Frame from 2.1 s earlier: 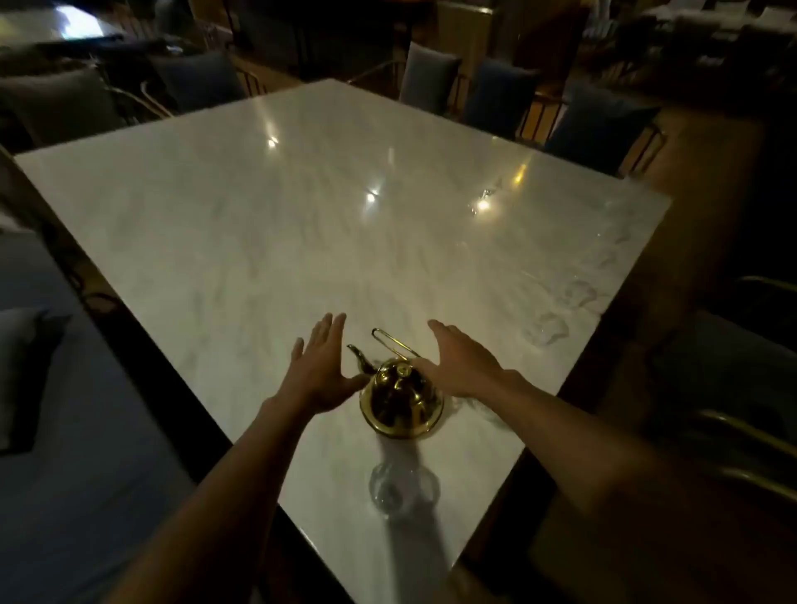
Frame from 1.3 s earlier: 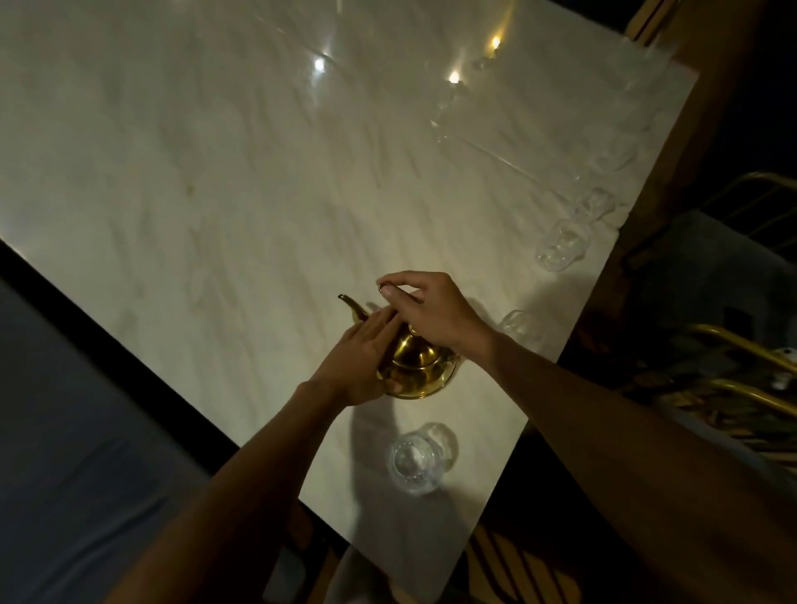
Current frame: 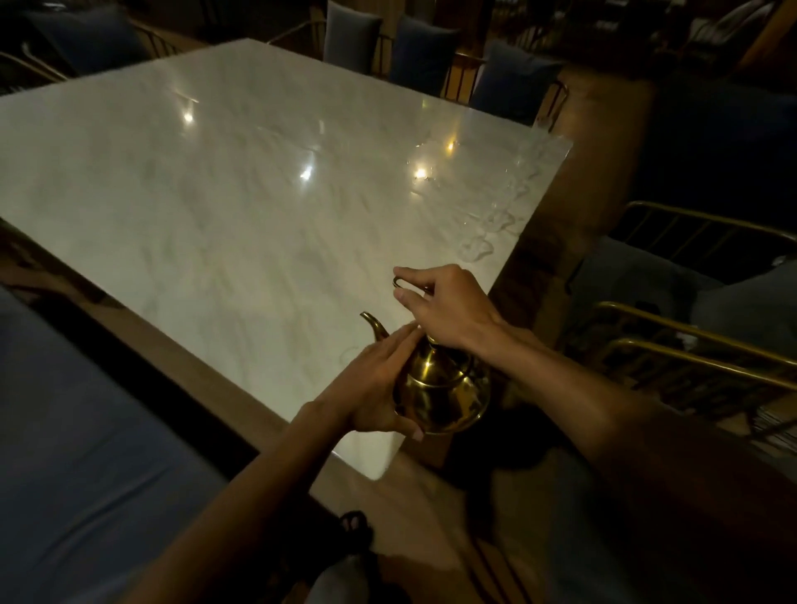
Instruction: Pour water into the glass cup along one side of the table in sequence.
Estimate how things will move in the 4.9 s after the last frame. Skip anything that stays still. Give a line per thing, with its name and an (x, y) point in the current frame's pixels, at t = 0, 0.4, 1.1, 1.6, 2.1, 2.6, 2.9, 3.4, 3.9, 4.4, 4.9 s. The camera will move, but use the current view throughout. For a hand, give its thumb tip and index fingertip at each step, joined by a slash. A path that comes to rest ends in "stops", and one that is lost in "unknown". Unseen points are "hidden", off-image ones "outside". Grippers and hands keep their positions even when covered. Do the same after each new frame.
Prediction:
golden kettle: (440, 386) (439, 424) (421, 418) (425, 419) (432, 425) stops
left hand: (431, 437)/(424, 326) (438, 460)/(424, 366) (416, 428)/(399, 374) (422, 427)/(403, 376) (425, 433)/(407, 383) stops
right hand: (395, 290)/(392, 267) (397, 336)/(394, 314) (372, 334)/(374, 318) (371, 332)/(375, 318) (377, 336)/(379, 322) stops

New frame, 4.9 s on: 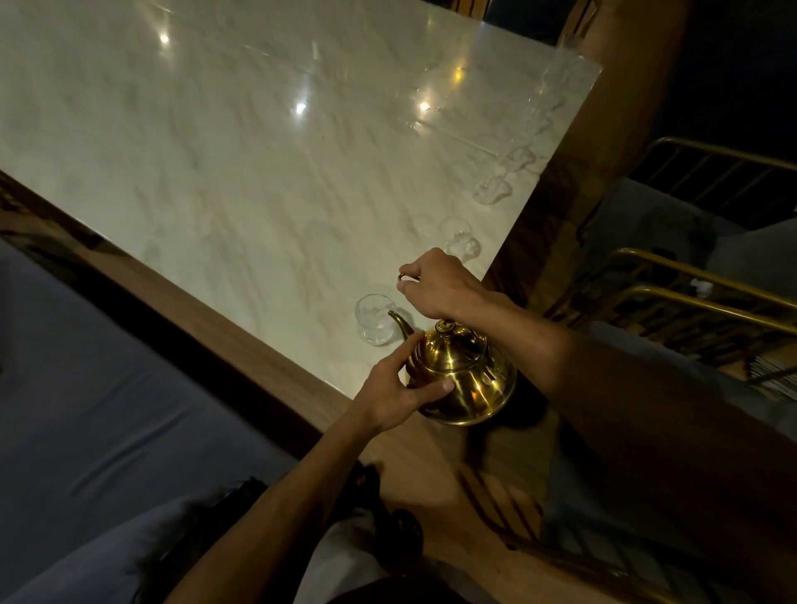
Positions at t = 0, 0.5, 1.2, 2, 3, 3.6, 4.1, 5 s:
golden kettle: (460, 372) (460, 372) (523, 324) (536, 254) (544, 251) (544, 248) (547, 246) (550, 246)
left hand: (456, 381)/(428, 331) (455, 382)/(431, 325) (517, 334)/(492, 273) (530, 263)/(515, 224) (532, 259)/(513, 230) (532, 254)/(516, 226) (536, 250)/(516, 224) (538, 248)/(519, 223)
right hand: (402, 278)/(403, 263) (413, 278)/(412, 262) (501, 218)/(496, 201) (493, 177)/(487, 173) (490, 180)/(480, 180) (486, 180)/(479, 178) (487, 184)/(480, 191) (489, 183)/(482, 190)

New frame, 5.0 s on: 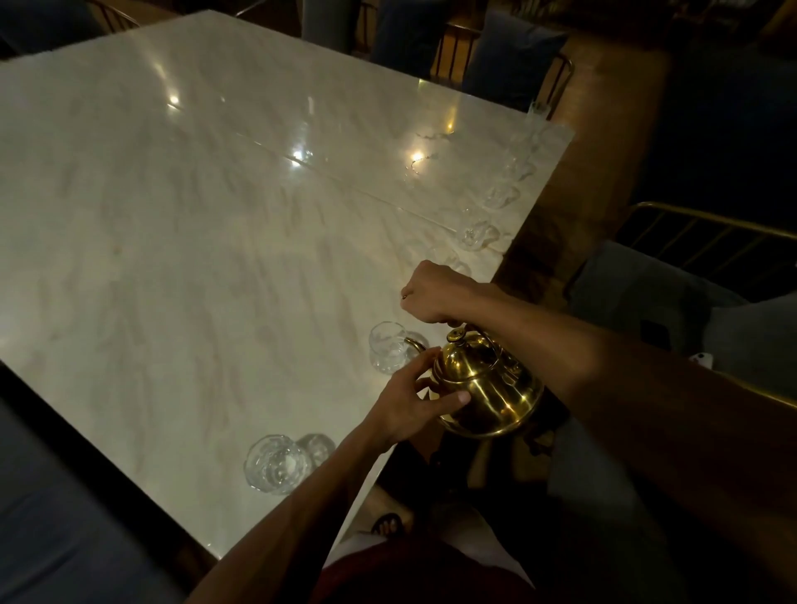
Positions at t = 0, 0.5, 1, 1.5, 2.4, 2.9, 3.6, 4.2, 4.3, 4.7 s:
golden kettle: (487, 382) (486, 381) (490, 378) (487, 375) (539, 280) (538, 253) (537, 251) stops
left hand: (468, 392)/(451, 348) (466, 390)/(452, 346) (466, 390)/(451, 345) (480, 405)/(465, 339) (520, 288)/(502, 251) (523, 264)/(495, 239) (518, 262)/(497, 238) stops
right hand: (411, 302)/(409, 304) (411, 297)/(411, 304) (417, 294)/(414, 299) (439, 281)/(432, 273) (492, 206)/(484, 196) (476, 202)/(461, 195) (468, 208)/(457, 208) (465, 208)/(454, 214) stops

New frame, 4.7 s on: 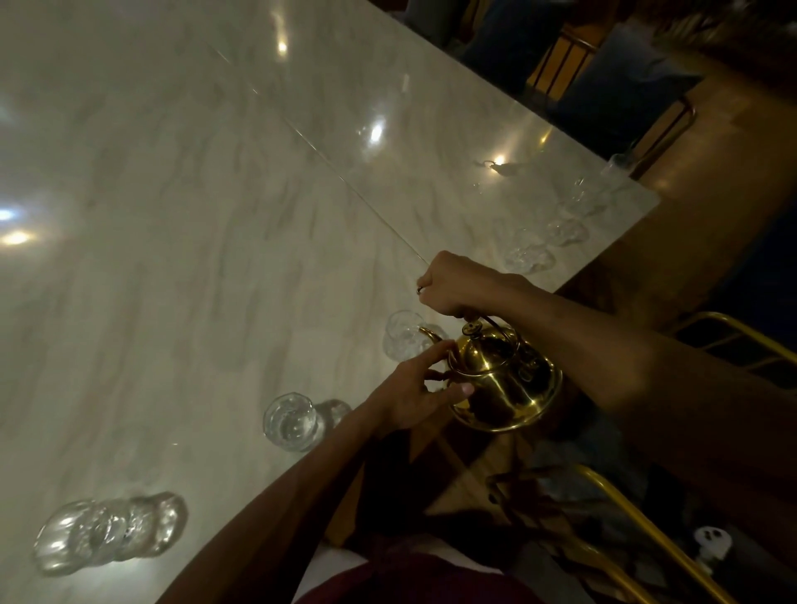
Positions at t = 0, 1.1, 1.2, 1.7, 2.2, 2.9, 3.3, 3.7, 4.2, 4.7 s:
golden kettle: (503, 375) (506, 374) (507, 375) (505, 380) (549, 358) (561, 329) (559, 326) (565, 328) stops
left hand: (467, 381)/(459, 336) (471, 384)/(464, 338) (473, 383)/(464, 338) (486, 386)/(474, 338) (535, 377)/(521, 312) (534, 348)/(524, 290) (529, 345)/(522, 291) (533, 349)/(530, 295) (533, 349)/(529, 297) (542, 345)/(534, 295)
right hand: (430, 295)/(427, 295) (434, 294)/(433, 293) (436, 293)/(433, 292) (463, 290)/(454, 275) (525, 263)/(524, 244) (510, 239)/(508, 244) (509, 239)/(512, 245) (515, 243)/(517, 248) stops

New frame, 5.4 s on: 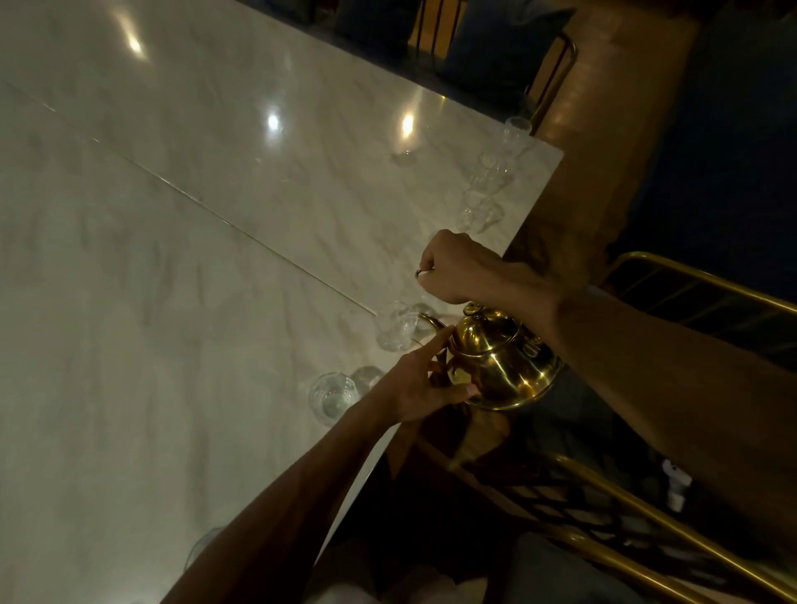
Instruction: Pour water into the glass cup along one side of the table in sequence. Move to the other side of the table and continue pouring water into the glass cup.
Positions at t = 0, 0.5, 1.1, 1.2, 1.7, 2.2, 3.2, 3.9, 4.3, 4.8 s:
golden kettle: (502, 357) (501, 364) (489, 376) (484, 379) (492, 360) (544, 299) (540, 256) (549, 253) stops
left hand: (470, 390)/(461, 326) (472, 393)/(462, 329) (460, 397)/(451, 334) (455, 398)/(449, 335) (472, 379)/(468, 313) (522, 315)/(513, 266) (526, 273)/(500, 242) (531, 268)/(506, 240) (531, 270)/(507, 240) (526, 273)/(505, 241)
right hand: (427, 274)/(431, 270) (430, 278)/(433, 274) (428, 281)/(433, 284) (430, 281)/(431, 285) (461, 263)/(460, 249) (499, 211)/(494, 204) (470, 199)/(470, 199) (475, 196)/(474, 195) stops

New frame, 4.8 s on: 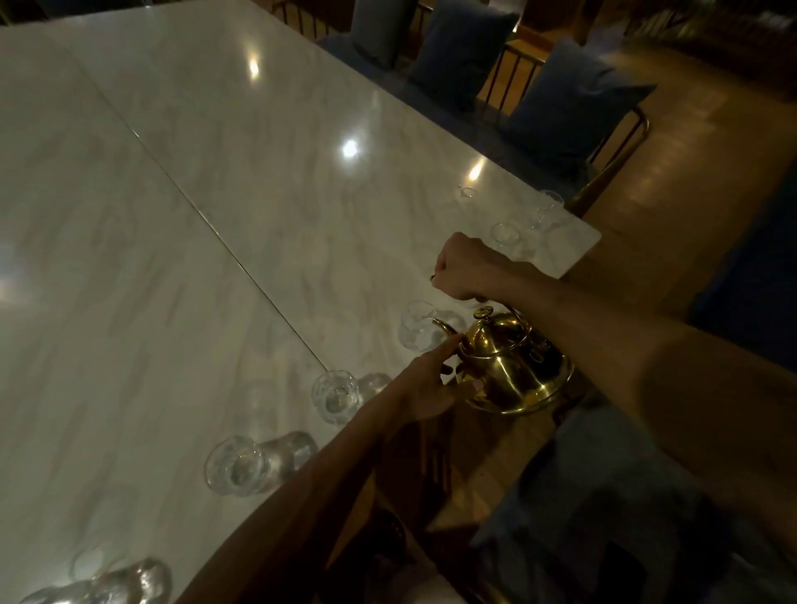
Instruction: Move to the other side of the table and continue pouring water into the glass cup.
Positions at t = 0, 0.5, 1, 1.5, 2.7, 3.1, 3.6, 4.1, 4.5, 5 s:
golden kettle: (513, 361) (513, 358) (511, 355) (509, 355) (502, 378) (521, 374) (546, 353) (558, 307) (569, 302) (562, 293)
left hand: (479, 380)/(471, 334) (479, 376)/(472, 329) (476, 375)/(469, 328) (479, 374)/(469, 327) (469, 394)/(470, 337) (496, 393)/(502, 329) (504, 370)/(527, 316) (529, 322)/(528, 272) (539, 320)/(533, 279) (537, 311)/(524, 277)
right hand: (437, 277)/(442, 273) (435, 277)/(441, 269) (435, 275)/(439, 272) (434, 274)/(437, 266) (466, 278)/(466, 273) (500, 266)/(502, 256) (521, 246)/(522, 246) (519, 219)/(524, 226) (517, 225)/(520, 225) (498, 226)/(501, 232)

